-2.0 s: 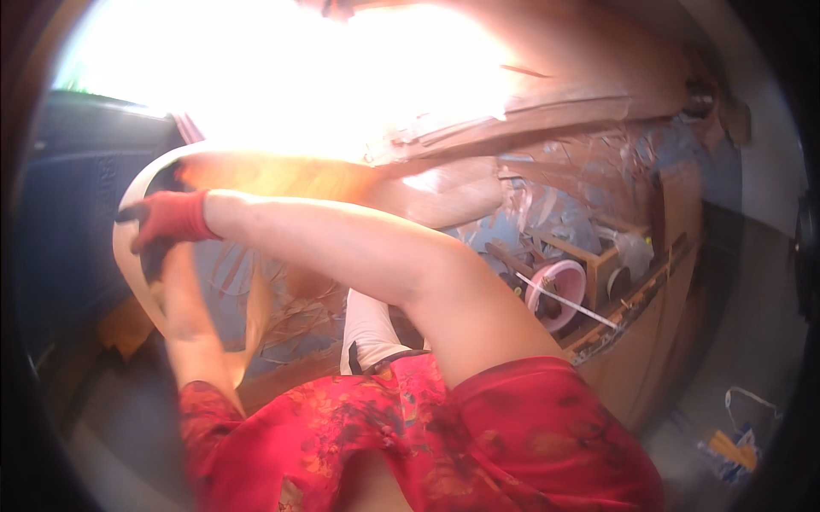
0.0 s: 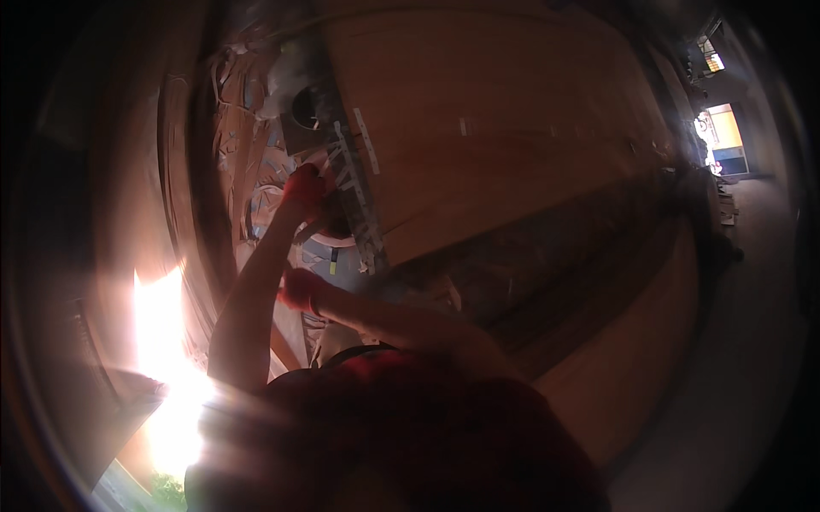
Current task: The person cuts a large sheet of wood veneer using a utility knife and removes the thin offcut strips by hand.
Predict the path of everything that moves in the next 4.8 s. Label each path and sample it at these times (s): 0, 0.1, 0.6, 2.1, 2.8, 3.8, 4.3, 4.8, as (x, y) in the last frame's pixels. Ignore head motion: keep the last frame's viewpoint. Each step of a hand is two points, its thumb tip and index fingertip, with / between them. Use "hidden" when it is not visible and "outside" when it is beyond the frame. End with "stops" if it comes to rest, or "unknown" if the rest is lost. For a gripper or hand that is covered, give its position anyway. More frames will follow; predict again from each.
white paper tape strip: (320, 173) (366, 165) (395, 215) (602, 362) (523, 326) (481, 274) (473, 293) (565, 242)
left hand: (325, 178)/(315, 171) (330, 180)/(329, 180) (313, 265)/(312, 257) (468, 314)/(451, 288) (441, 281)/(441, 277) (412, 232)/(414, 232) (409, 269)/(409, 274) (481, 262)/(481, 264)
right hand: (278, 292)/(285, 272) (295, 326)/(298, 304) (440, 274)/(432, 281) (458, 293)/(451, 281) (428, 220)/(405, 196) (428, 218)/(403, 202) (422, 218)/(400, 228) (511, 188)/(503, 164)

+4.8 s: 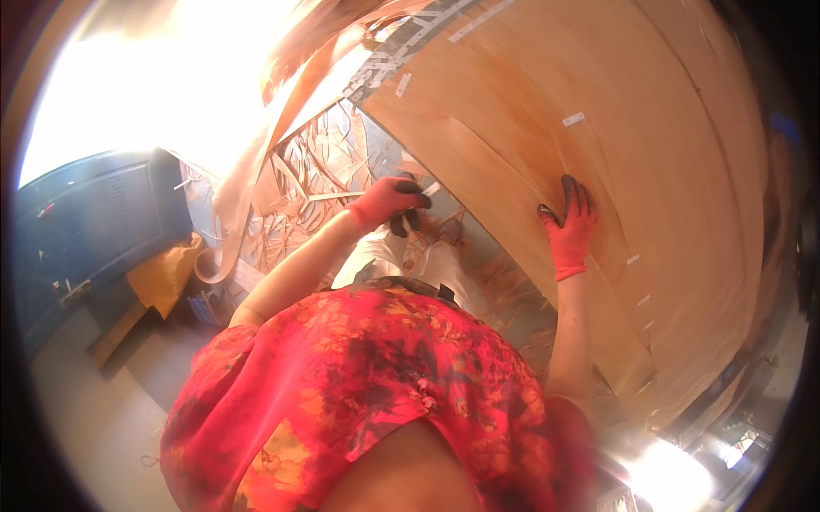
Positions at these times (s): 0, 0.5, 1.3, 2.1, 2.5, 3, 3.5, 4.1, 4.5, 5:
white paper tape strip: (427, 193) (508, 186) (498, 197) (543, 281) (595, 288) (579, 289) (569, 284) (606, 374) (606, 359) (610, 359)
green and yellow utility knife: hidden hidden hidden (651, 388) (651, 388) (651, 388) (651, 388) (654, 384) (648, 380) (675, 367)
left hand: (424, 199)/(426, 204) (507, 196)/(506, 199) (515, 191)/(510, 197) (541, 286)/(538, 283) (598, 295)/(591, 292) (608, 279)/(600, 278) (565, 290)/(560, 288) (598, 378)/(602, 374) (600, 364)/(602, 361) (602, 364)/(605, 361)
right hand: (542, 207)/(563, 176) (545, 211)/(563, 183) (534, 200)/(517, 175) (604, 294)/(630, 274) (602, 288)/(623, 271) (600, 284)/(608, 267) (598, 287)/(593, 272) (646, 379)/(659, 375) (642, 379)/(656, 373) (650, 367)/(670, 358)

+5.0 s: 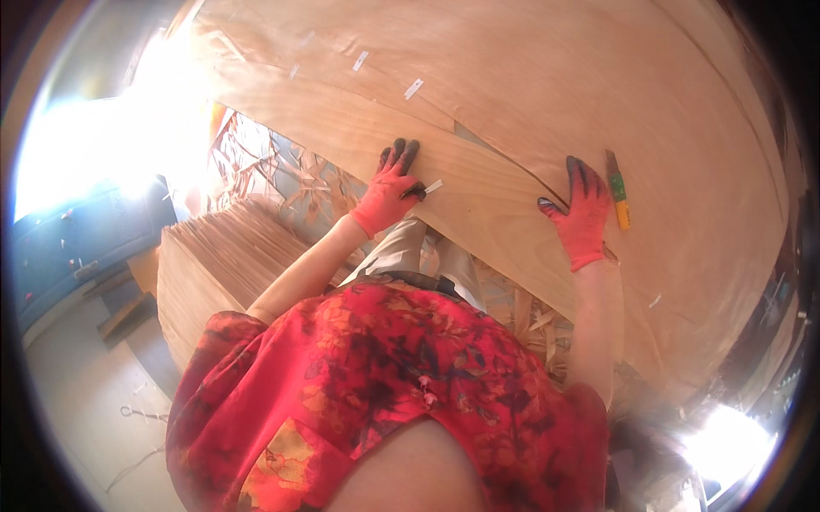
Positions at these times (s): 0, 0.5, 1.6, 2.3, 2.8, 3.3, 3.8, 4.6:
white paper tape strip: (430, 188) (427, 187) (510, 192) (377, 114) (383, 120) (375, 135) (333, 182) (295, 223)
left hand: (417, 198)/(419, 192) (417, 199)/(419, 193) (508, 195)/(507, 201) (376, 122)/(383, 126) (377, 129)/(382, 123) (364, 165)/(373, 164) (315, 259)/(317, 249) (304, 216)/(327, 212)
right hand: (551, 200)/(575, 160) (542, 202)/(560, 162) (543, 200)/(527, 181) (426, 129)/(420, 95) (381, 105)/(403, 77) (384, 99)/(397, 67) (353, 147)/(353, 106) (308, 207)/(252, 163)

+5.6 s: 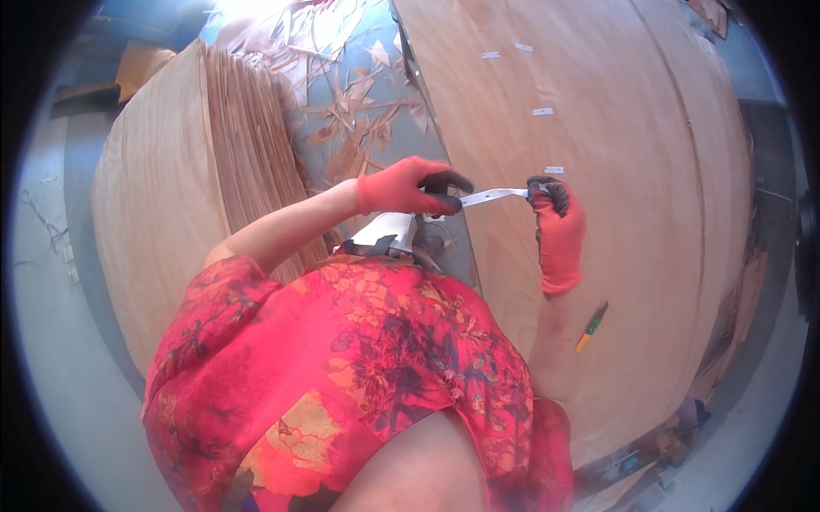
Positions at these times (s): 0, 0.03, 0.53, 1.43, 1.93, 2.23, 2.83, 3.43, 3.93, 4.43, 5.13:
white paper tape strip: (484, 196) (484, 196) (467, 209) (494, 154) (490, 160) (421, 119) (471, 269) (500, 337) (509, 336) (547, 356) (543, 320)
large wood veneer sheet: (609, 173) (609, 173) (609, 173) (609, 173) (609, 173) (609, 173) (609, 173) (591, 314) (596, 322) (603, 323) (603, 323)
left hand: (450, 207)/(465, 190) (446, 208)/(460, 192) (342, 203)/(355, 187) (483, 158)/(484, 165) (481, 160)/(482, 169) (400, 121)/(400, 125) (466, 271)/(462, 272) (493, 341)/(489, 340) (500, 340)/(498, 340) (545, 357)/(540, 357) (533, 324)/(529, 324)
right hand: (533, 191)/(531, 189) (535, 191)/(534, 189) (499, 206)/(501, 200) (531, 142)/(543, 138) (505, 177)/(516, 150) (496, 170)/(509, 146) (547, 361)/(570, 364) (541, 371)/(566, 374) (546, 363)/(574, 367) (540, 347)/(568, 343) (544, 348)/(569, 339)

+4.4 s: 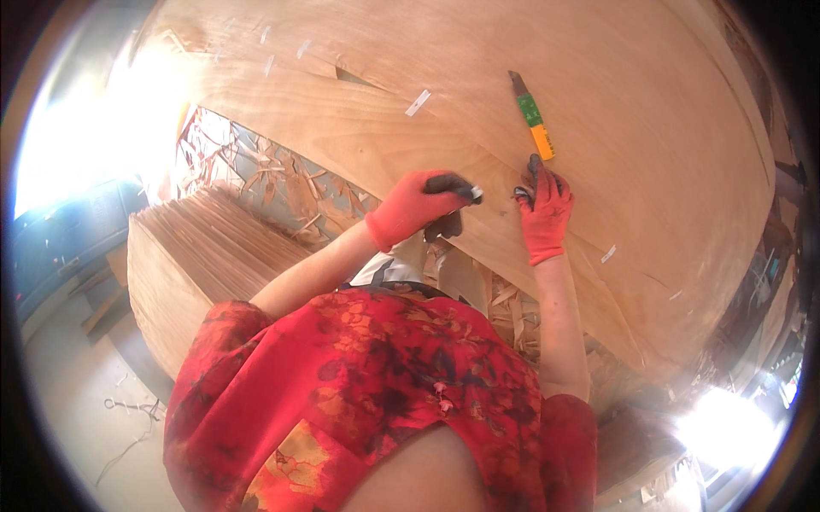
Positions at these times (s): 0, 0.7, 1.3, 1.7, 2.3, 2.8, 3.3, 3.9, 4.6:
white paper tape strip: (475, 193) (469, 161) (461, 156) (466, 145) (457, 152) (407, 192) (545, 239) (529, 247) (529, 237)
left hand: (466, 196)/(471, 202) (456, 175)/(460, 179) (450, 165)/(453, 170) (462, 149)/(464, 156) (447, 162)/(453, 168) (395, 201)/(397, 204) (537, 244)/(536, 247) (552, 222)/(552, 225) (541, 241)/(535, 245)
right hand: (519, 195)/(537, 161) (518, 191)/(529, 155) (493, 175)/(512, 128) (491, 173)/(513, 129) (492, 167)/(472, 141) (483, 165)/(469, 141) (550, 239)/(585, 214) (542, 239)/(573, 212) (551, 237)/(546, 217)

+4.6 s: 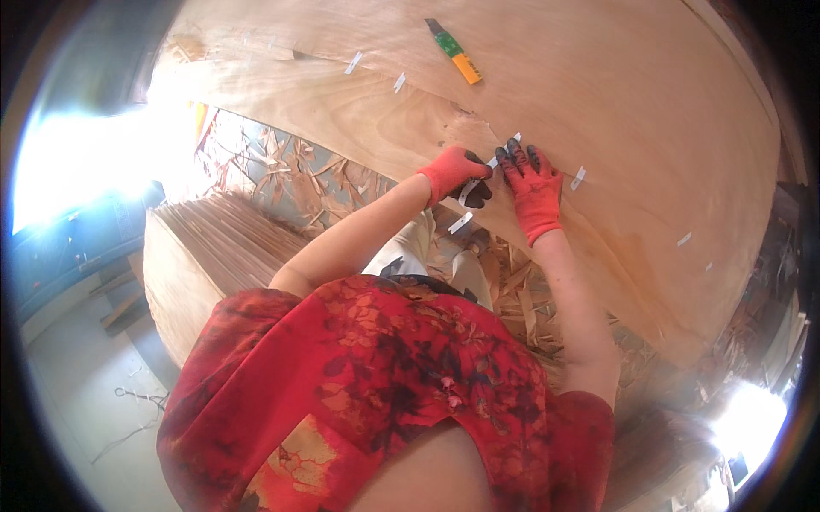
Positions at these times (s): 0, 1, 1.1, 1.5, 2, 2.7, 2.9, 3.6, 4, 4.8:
white paper tape strip: (484, 173) (547, 213) (539, 212) (515, 225) (487, 218) (525, 248) (526, 249) (517, 240) (524, 250) (395, 247)
left hand: (492, 171)/(490, 179) (537, 226)/(537, 228) (535, 221)/(530, 227) (531, 219)/(528, 225) (479, 228)/(472, 226) (542, 249)/(539, 250) (547, 248)/(541, 249) (500, 242)/(494, 233) (501, 255)/(505, 254) (452, 229)/(453, 212)
right hand: (514, 176)/(501, 152) (565, 252)/(586, 240) (565, 252)/(585, 235) (537, 240)/(535, 214) (539, 243)/(539, 216) (555, 276)/(567, 258) (545, 267)/(556, 246) (541, 266)/(539, 243) (523, 254)/(522, 238) (413, 271)/(413, 219)

